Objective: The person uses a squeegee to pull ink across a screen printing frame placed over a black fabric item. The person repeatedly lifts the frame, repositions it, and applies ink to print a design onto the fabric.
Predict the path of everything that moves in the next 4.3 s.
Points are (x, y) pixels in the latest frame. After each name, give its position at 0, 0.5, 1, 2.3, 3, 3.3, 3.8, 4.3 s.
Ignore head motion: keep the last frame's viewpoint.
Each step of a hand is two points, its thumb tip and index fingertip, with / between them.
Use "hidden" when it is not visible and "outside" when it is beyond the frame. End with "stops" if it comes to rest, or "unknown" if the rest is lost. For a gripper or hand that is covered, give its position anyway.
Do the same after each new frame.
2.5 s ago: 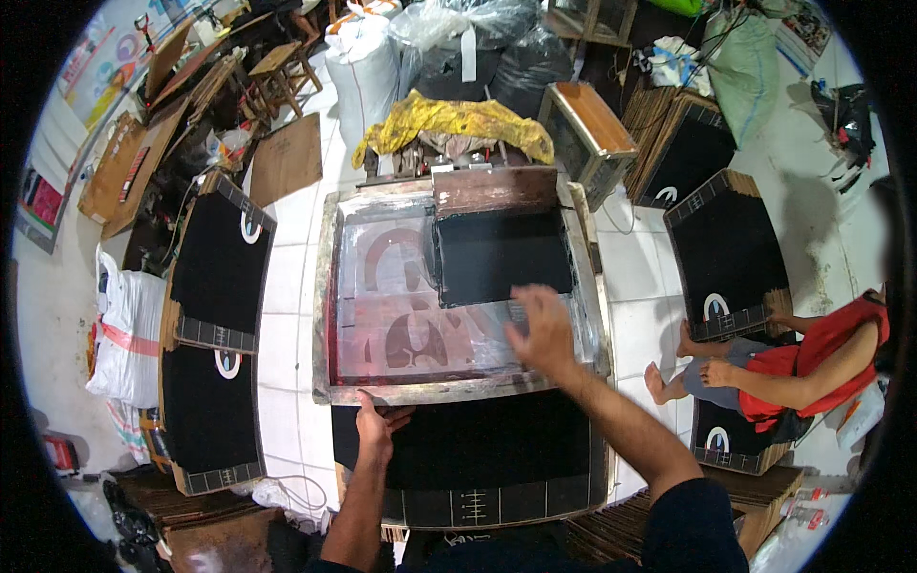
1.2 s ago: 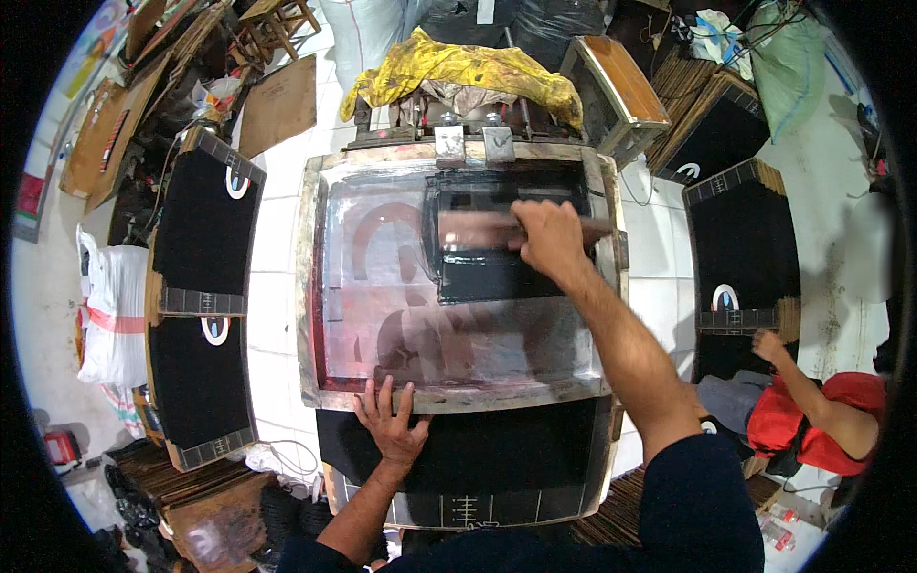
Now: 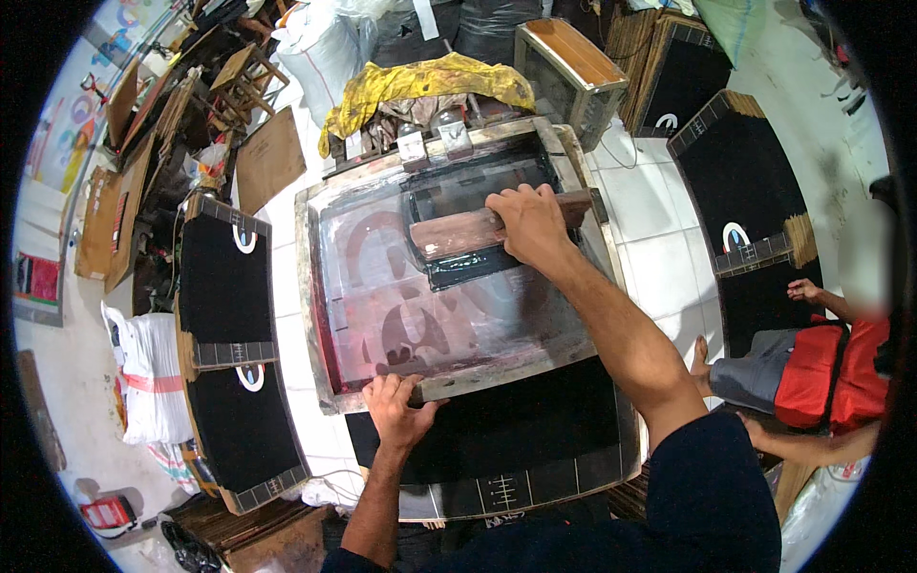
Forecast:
wooden screen printing frame: (451, 269) (452, 273) (452, 276) (378, 72) (352, 92) (357, 108) (367, 110) (354, 84)
wooden squeegee: (502, 223) (473, 154) stops
board with black fabric: hidden hidden hidden (381, 381) (187, 468) (294, 416) (478, 356) (482, 345)
left hand: (439, 399)/(419, 381) (429, 404)/(418, 381) (441, 400)/(405, 370) (393, 470)/(394, 471) outside (269, 542)/(287, 550) (392, 467)/(378, 471) (392, 466)/(367, 467)
right hand: (506, 231)/(496, 216) (472, 168)/(465, 139) (504, 342)/(519, 310) outside outside outside outside outside

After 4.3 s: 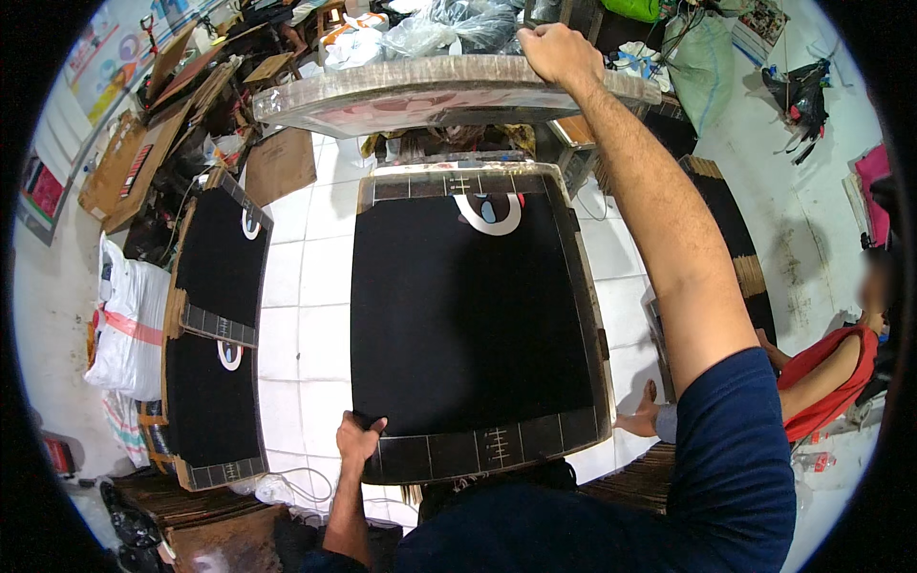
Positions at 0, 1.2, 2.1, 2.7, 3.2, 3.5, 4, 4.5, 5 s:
wooden screen printing frame: (456, 95) (466, 244) (460, 262) (456, 260) (463, 254) (464, 250) (463, 246) (466, 246) (476, 178)
wooden squeegee: (500, 154) (500, 154) (493, 163) (491, 156) (514, 199) (522, 189) (517, 176) (512, 124) (512, 124)
board with black fabric: (476, 318) (493, 338) stops
left hand: (384, 423)/(358, 424) (372, 319)/(394, 321) (450, 365)/(420, 333) (450, 363)/(420, 334) (449, 357)/(422, 328) (440, 348)/(426, 327) (441, 347)/(429, 325) (443, 346)/(427, 326) (393, 239)/(345, 184)
right hand: (523, 35)/(531, 36) (510, 267)/(516, 246) (487, 182)/(490, 171) (492, 182)/(491, 170) (513, 248)/(507, 237) (511, 231)/(507, 220) (506, 223)/(501, 206) (504, 203)/(505, 183) (523, 159)/(538, 155)

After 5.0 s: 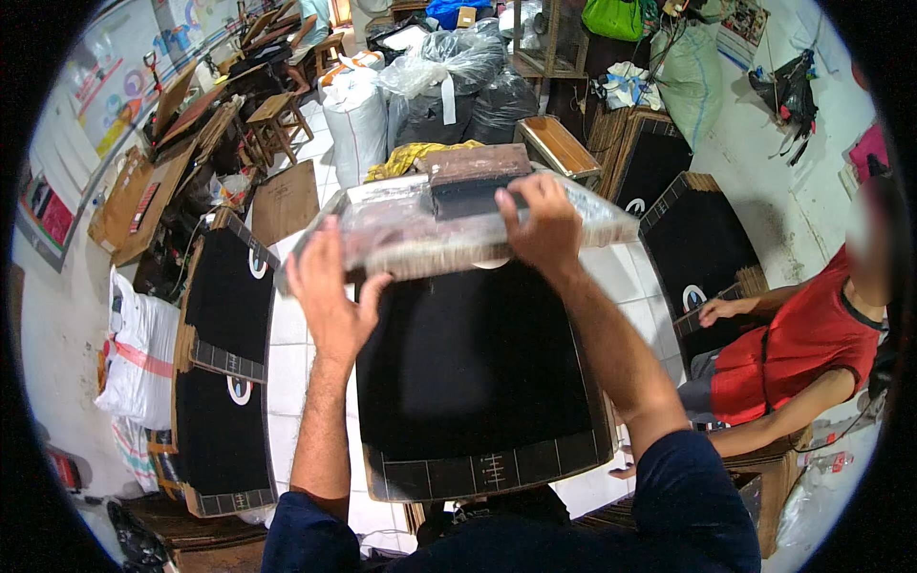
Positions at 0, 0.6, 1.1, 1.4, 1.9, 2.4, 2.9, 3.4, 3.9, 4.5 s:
wooden screen printing frame: (456, 222) (442, 148) (431, 139) (438, 135) (433, 142) (432, 153) (438, 150) (434, 140) (451, 207) (460, 292)
board with black fabric: hidden hidden (384, 403) (370, 397) (195, 427) (336, 396) (473, 357) (472, 349) (479, 365) (479, 365)
left hand: (381, 284)/(333, 235) (409, 500)/(411, 501) (405, 494)/(402, 495) (373, 477)/(374, 479) (152, 547)/(161, 548) (274, 510)/(284, 512) (390, 460)/(370, 462) (386, 449)/(358, 447) (349, 363)/(340, 348) (435, 391)/(406, 377)
right hand: (502, 200)/(517, 194) (504, 96)/(520, 103) (512, 82)/(526, 96) (510, 77)/(527, 90) (502, 79)/(516, 82) (501, 95)/(514, 95) (498, 94)/(510, 89) (493, 73)/(510, 75) (504, 166)/(515, 173) (482, 211)/(483, 187)

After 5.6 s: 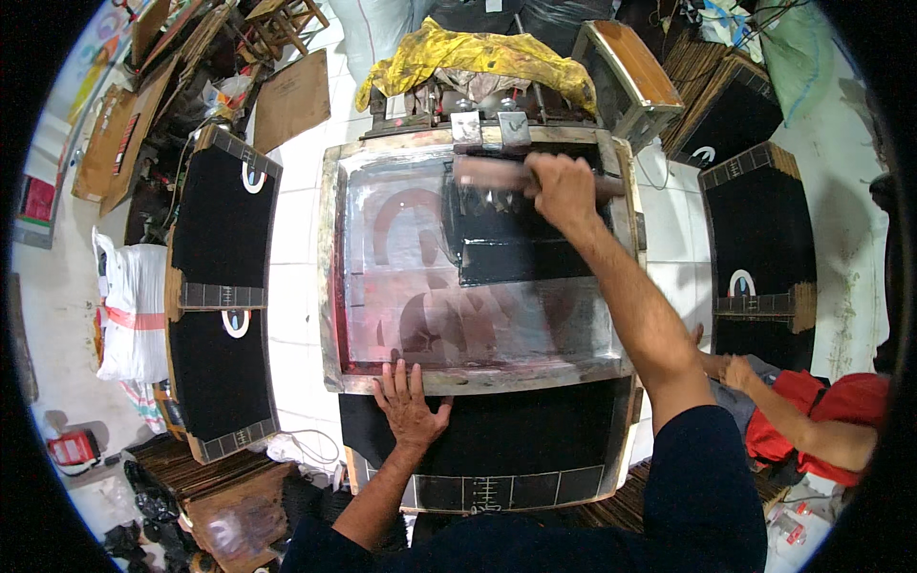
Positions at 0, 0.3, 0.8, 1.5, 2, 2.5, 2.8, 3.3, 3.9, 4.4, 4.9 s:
wooden screen printing frame: (480, 265) (475, 270) (484, 261) (484, 266) (478, 270) (427, 219) (463, 110) (431, 82) (459, 73) (460, 91) (461, 101)
wooden squeegee: (536, 178) (540, 181) (558, 276) (539, 188) (534, 148) stops
board with black fabric: hidden hidden hidden hidden hidden hidden (390, 328) (394, 360) (170, 454) (350, 366) (491, 352)
left hand: (447, 396)/(414, 364) (444, 396)/(413, 365) (434, 387)/(418, 364) (429, 397)/(415, 374) (444, 398)/(418, 373) (306, 381)/(284, 373) (410, 458)/(408, 455) (394, 452)/(393, 451) (155, 554)/(158, 551) (276, 461)/(286, 464) (377, 451)/(359, 444)
right hand: (534, 188)/(530, 169) (531, 190)/(529, 172) (542, 264)/(537, 256) (533, 192)/(532, 165) (526, 315)/(543, 285) (601, 166)/(632, 138) (646, 16)/(662, 23) outside outside outside/(636, 5) outside

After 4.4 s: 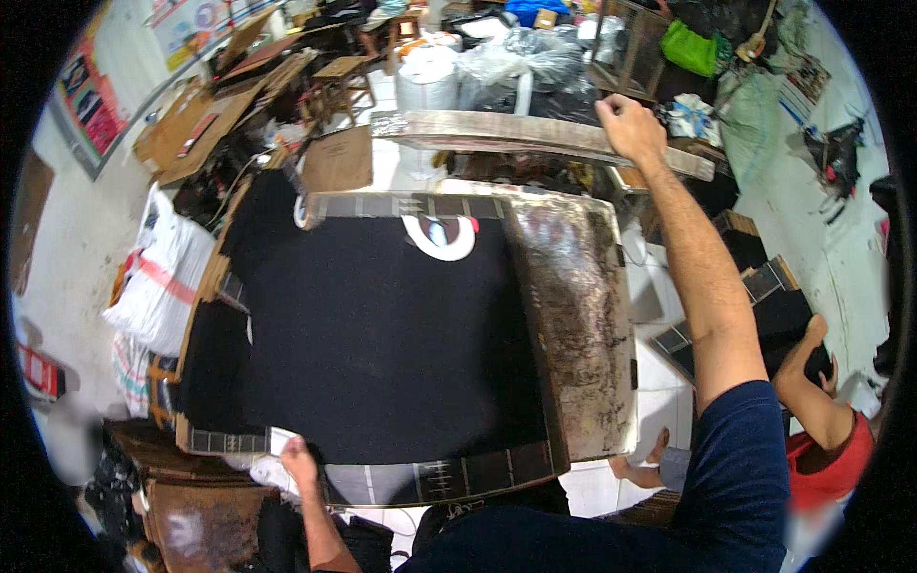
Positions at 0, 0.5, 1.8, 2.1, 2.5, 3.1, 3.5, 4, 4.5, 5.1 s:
wooden screen printing frame: (537, 139) (541, 139) (517, 269) (517, 271) (508, 279) (511, 275) (511, 275) (518, 267) (518, 265) (524, 262)
wooden squeegee: (556, 188) (556, 188) (556, 188) (550, 195) (550, 197) (557, 220) (559, 226) (565, 256) (564, 244) (557, 189)
board with black fabric: (401, 344) (517, 343) (518, 389) stops
left hand: (296, 433)/(303, 442) (410, 427)/(391, 423) (410, 328)/(425, 336) (473, 363)/(446, 344) (476, 375)/(456, 340) (476, 374)/(460, 337) (474, 371)/(459, 336) (474, 354)/(464, 332) (475, 355)/(466, 331) (485, 350)/(470, 325)
right hand: (600, 105)/(606, 107) (596, 97)/(602, 99) (552, 280)/(560, 258) (549, 202)/(551, 175) (550, 212)/(551, 199) (559, 237)/(556, 221) (559, 245)/(557, 229) (563, 266)/(562, 255) (563, 255)/(560, 240) (560, 265)/(569, 246)

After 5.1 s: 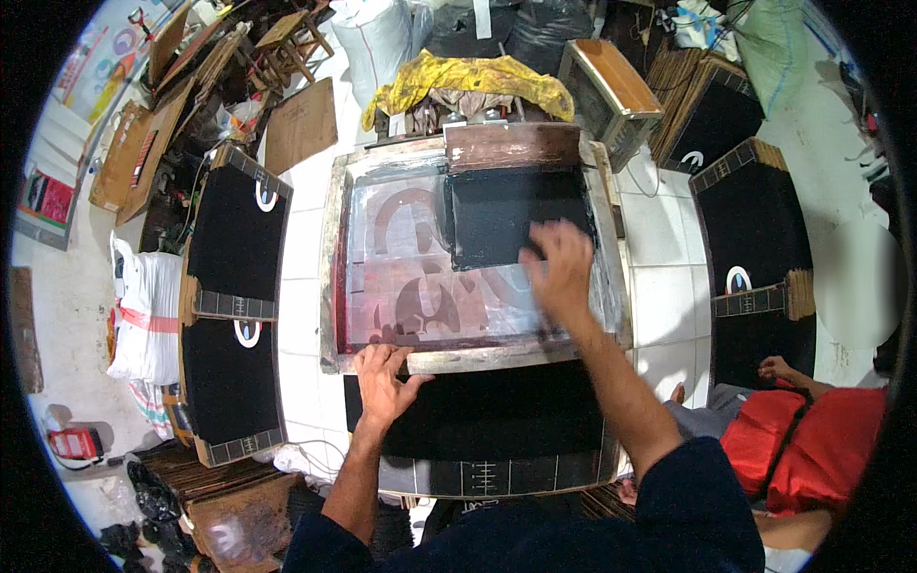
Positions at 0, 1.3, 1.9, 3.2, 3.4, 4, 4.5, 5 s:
wooden screen printing frame: (476, 255) (417, 86) (418, 65) (430, 75) (428, 67) (432, 143) (474, 257) (471, 258)
board with black fabric: hidden (375, 388) (154, 465) (475, 368) (474, 357) (476, 397) stops
left hand: (430, 378)/(409, 351) (386, 454)/(389, 458) (178, 571)/outside (378, 441)/(355, 440) (376, 432)/(343, 424) (361, 390)/(330, 380) (353, 350)/(379, 357) (439, 379)/(418, 348)
right hand: (524, 256)/(536, 228) outside/(596, 12) outside outside outside (549, 47)/(563, 56) (523, 248)/(535, 214) (515, 167)/(510, 145)

